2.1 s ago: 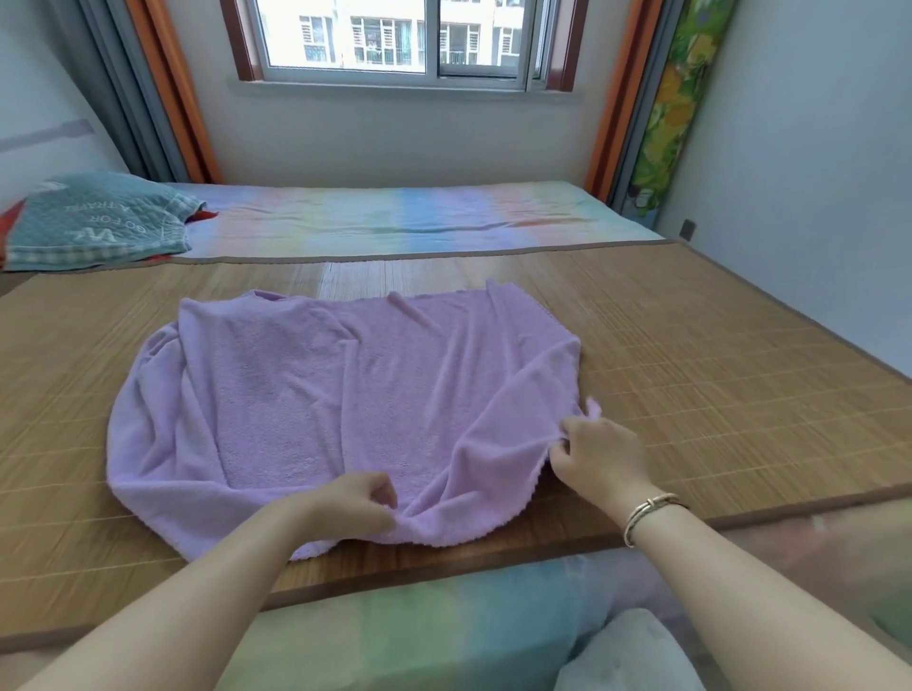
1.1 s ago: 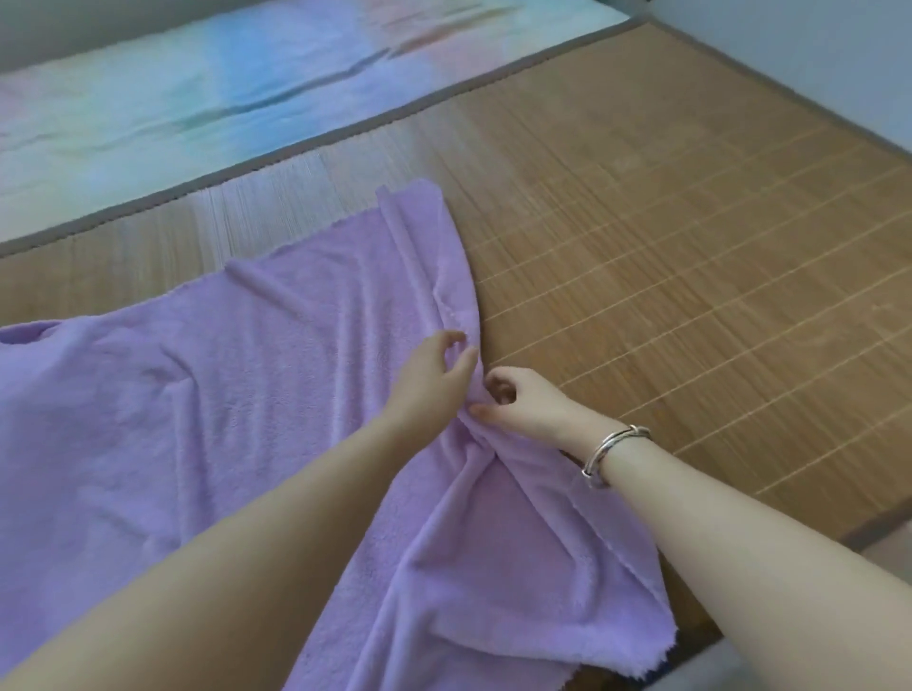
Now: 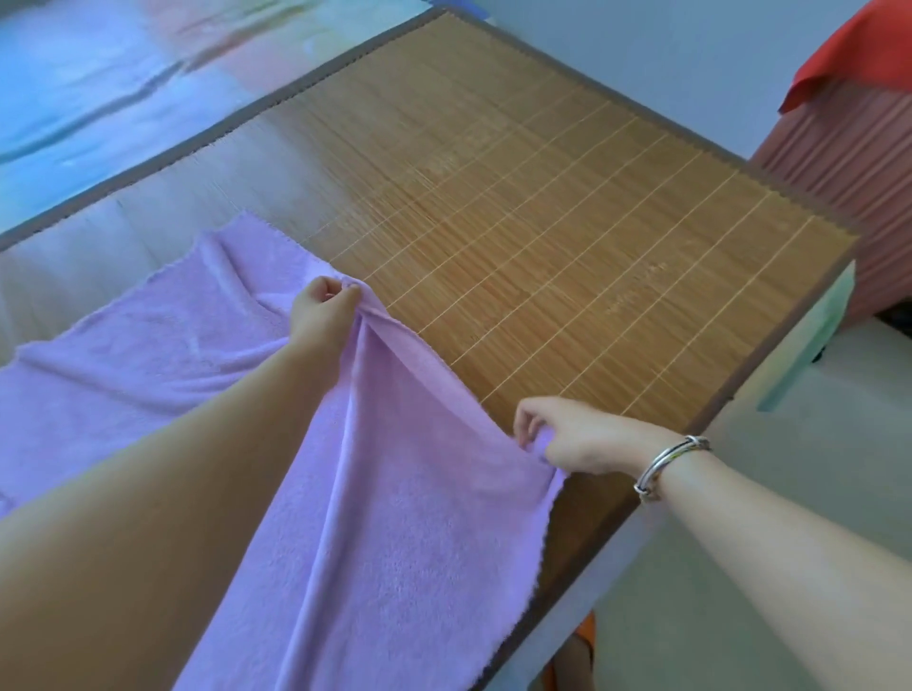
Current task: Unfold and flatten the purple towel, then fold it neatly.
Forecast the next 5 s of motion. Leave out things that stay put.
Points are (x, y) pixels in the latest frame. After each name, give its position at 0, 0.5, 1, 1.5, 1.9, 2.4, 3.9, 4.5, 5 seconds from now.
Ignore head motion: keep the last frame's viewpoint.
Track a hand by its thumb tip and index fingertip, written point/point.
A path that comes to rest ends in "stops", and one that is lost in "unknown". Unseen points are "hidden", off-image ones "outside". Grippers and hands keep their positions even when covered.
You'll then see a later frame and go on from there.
purple towel: (328, 499) (356, 430) (366, 367) (495, 258) (538, 234) (476, 261) (125, 417) (245, 358) (116, 405)
left hand: (352, 289)/(348, 298) (348, 312)/(343, 290) (379, 238)/(337, 219) (526, 138)/(486, 111) (575, 118)/(535, 93) (481, 161)/(456, 130) outside outside outside
right hand: (555, 441)/(521, 442) (531, 383)/(510, 348) (464, 334)/(459, 298) (592, 235)/(587, 203) (629, 211)/(626, 176) (613, 196)/(613, 166) outside (178, 492)/(157, 501) outside

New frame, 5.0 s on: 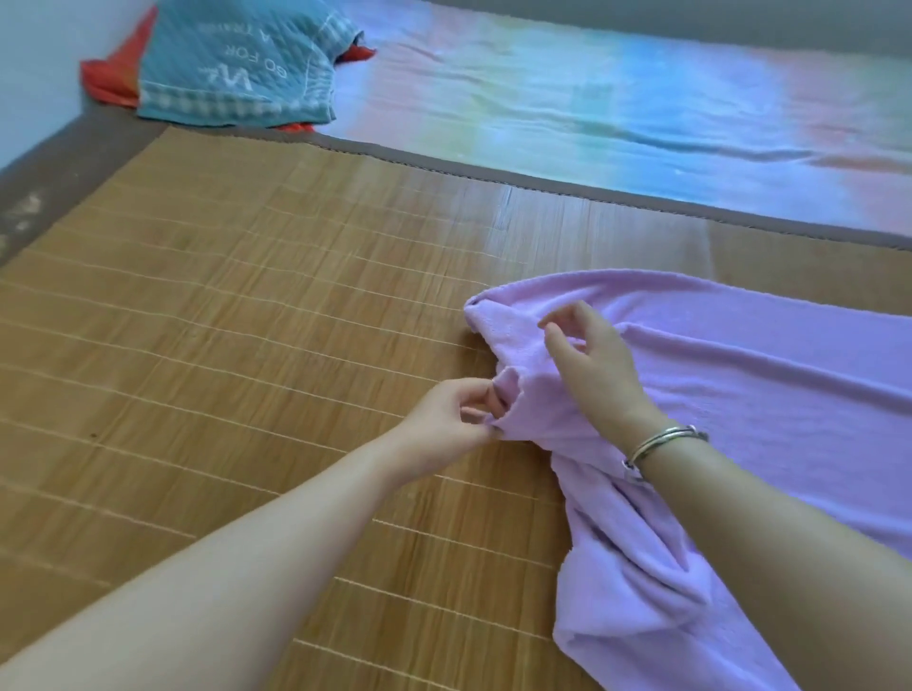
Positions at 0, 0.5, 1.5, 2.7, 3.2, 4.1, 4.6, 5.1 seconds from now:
purple towel: (755, 442) (701, 427) (446, 416) (444, 464) (406, 473) (466, 407) (514, 481) (530, 466)
left hand: (498, 429)/(502, 428) (437, 430)/(432, 440) (106, 497)/(79, 499) (6, 593)/(1, 591) (184, 400)/(189, 378) (358, 331)/(360, 323) (414, 364)/(396, 345) (408, 357)/(403, 356)
right hand: (547, 326)/(539, 328) (509, 358)/(502, 368) (241, 450)/(236, 447) (217, 601)/(226, 612) (375, 377)/(362, 374) (465, 293)/(452, 280) (518, 402)/(520, 407) (526, 351)/(530, 356)

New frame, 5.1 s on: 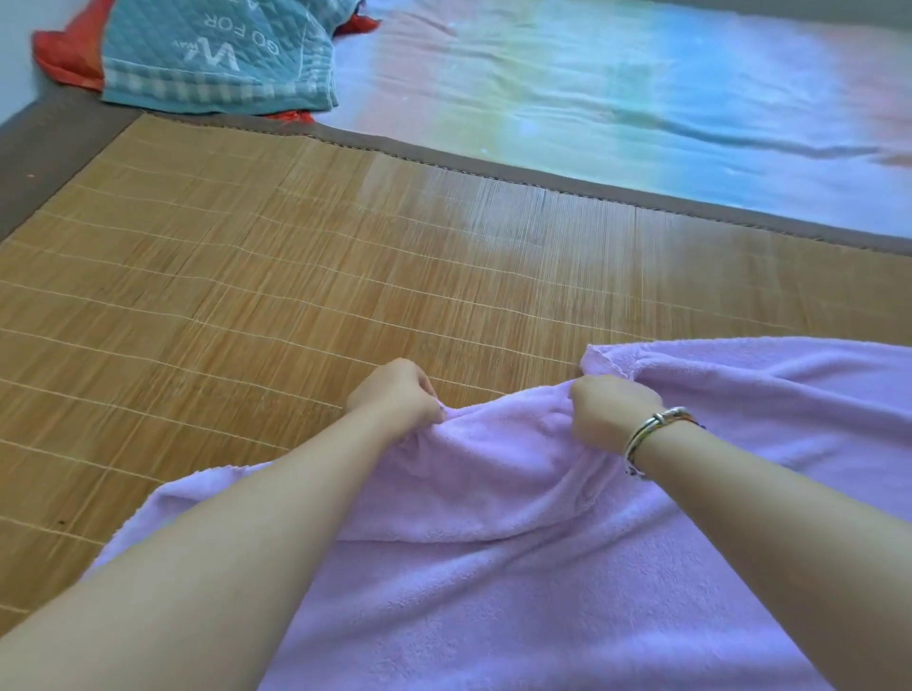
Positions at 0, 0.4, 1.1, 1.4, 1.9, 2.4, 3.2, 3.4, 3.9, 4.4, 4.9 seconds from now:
purple towel: (584, 541) (407, 378) (456, 380) (533, 398) (674, 471) (691, 455) outside outside outside outside (560, 532)
left hand: (438, 412)/(433, 411) (268, 197)/(272, 191) (383, 300)/(348, 248) (418, 276)/(426, 240) (692, 314)/(678, 320) (717, 296)/(709, 255) outside outside outside outside (651, 220)/(779, 111)
right hand: (579, 406)/(585, 412) (450, 204)/(447, 196) (407, 260)/(408, 234) (646, 282)/(632, 269) (826, 353)/(813, 345) (874, 366)/(874, 312) outside outside outside outside outside/(795, 361)

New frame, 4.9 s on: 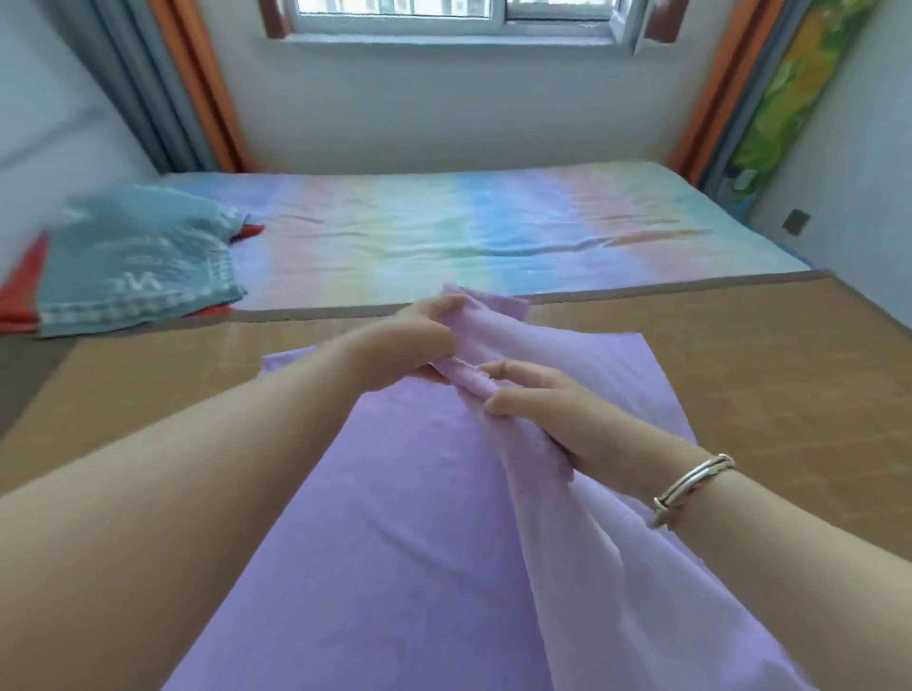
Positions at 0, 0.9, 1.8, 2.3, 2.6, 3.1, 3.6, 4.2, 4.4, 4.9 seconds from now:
purple towel: (470, 513) (333, 549) (329, 579) (348, 581) (385, 611) (433, 671) (452, 640) (472, 614) (477, 627) (480, 658)
left hand: (437, 351)/(472, 300) (132, 576)/(139, 557) outside outside outside outside outside outside/(432, 674) outside/(436, 676) outside
right hand: (481, 414)/(456, 389) (135, 682)/(129, 656) outside outside outside outside outside outside/(732, 686) outside outside

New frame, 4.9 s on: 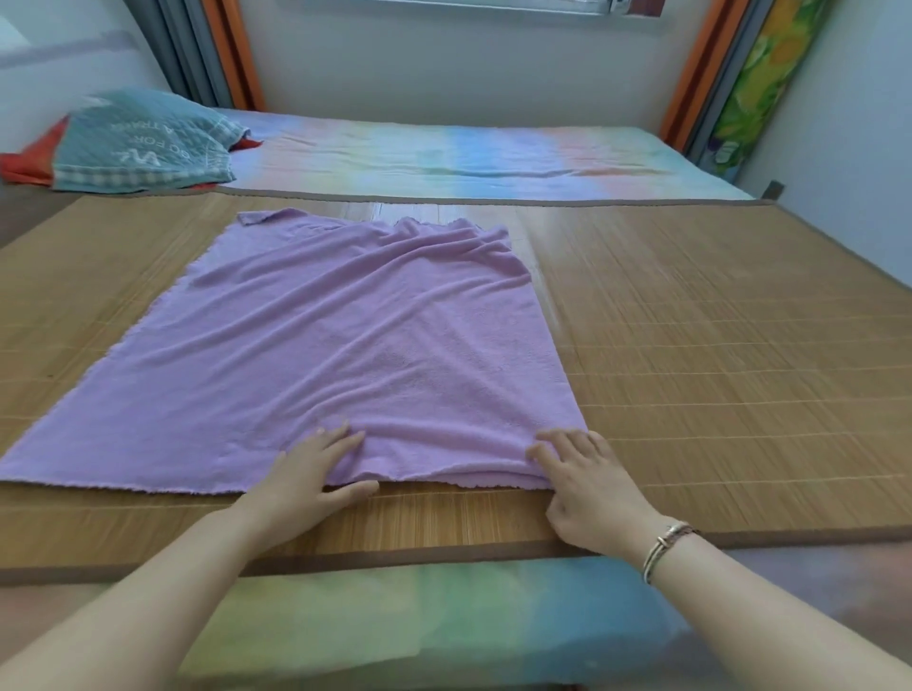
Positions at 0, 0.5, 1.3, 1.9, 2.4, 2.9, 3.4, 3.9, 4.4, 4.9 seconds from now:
purple towel: (349, 342) (345, 340) (351, 417) (306, 365) (335, 349) (323, 354) (330, 366) (389, 405) stops
left hand: (379, 486)/(364, 431) (268, 472)/(328, 422) (272, 551)/(337, 474) (209, 330)/(223, 312) (249, 303)/(252, 308) (221, 274)/(238, 270) (217, 257)/(224, 250) (233, 296)/(241, 280) (455, 347)/(454, 331) (430, 314)/(426, 295)
right hand: (569, 513)/(539, 467) (550, 456)/(495, 426) (568, 521)/(500, 471) (306, 307)/(289, 297) (291, 275)/(294, 261) (251, 241)/(251, 240) (237, 259)/(232, 246) (318, 279)/(300, 270) (586, 345)/(581, 338) (559, 298)/(543, 308)

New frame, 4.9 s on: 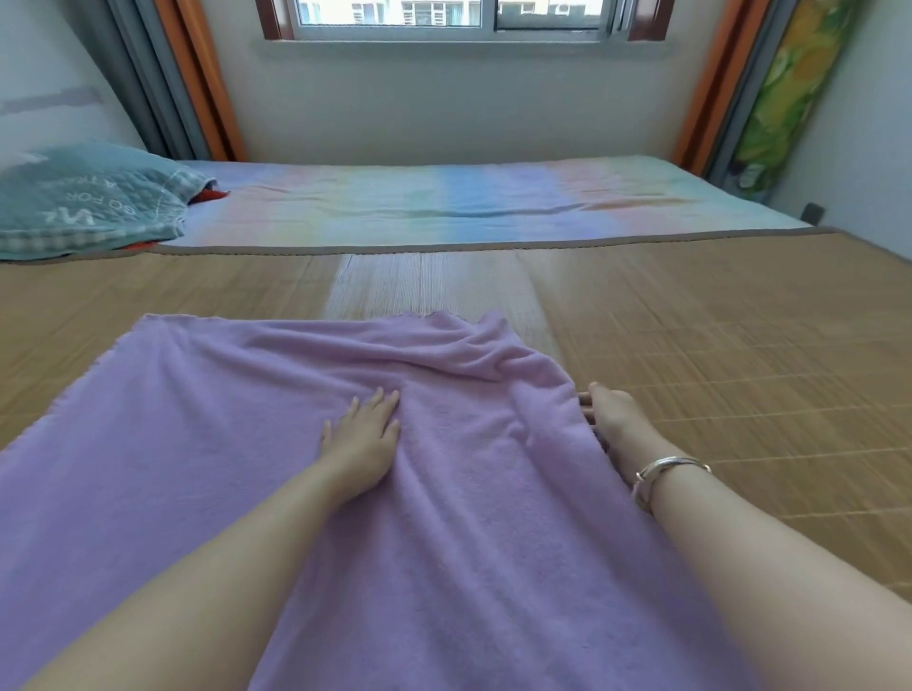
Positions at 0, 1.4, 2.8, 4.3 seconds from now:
purple towel: (363, 520) (402, 484) (412, 485) (314, 432)
left hand: (395, 418)/(393, 385) (446, 360)/(441, 335) (447, 358)/(444, 327) (535, 445)/(551, 446)
right hand: (588, 388)/(564, 406) (531, 295)/(540, 313) (555, 312)/(559, 306) outside/(625, 666)

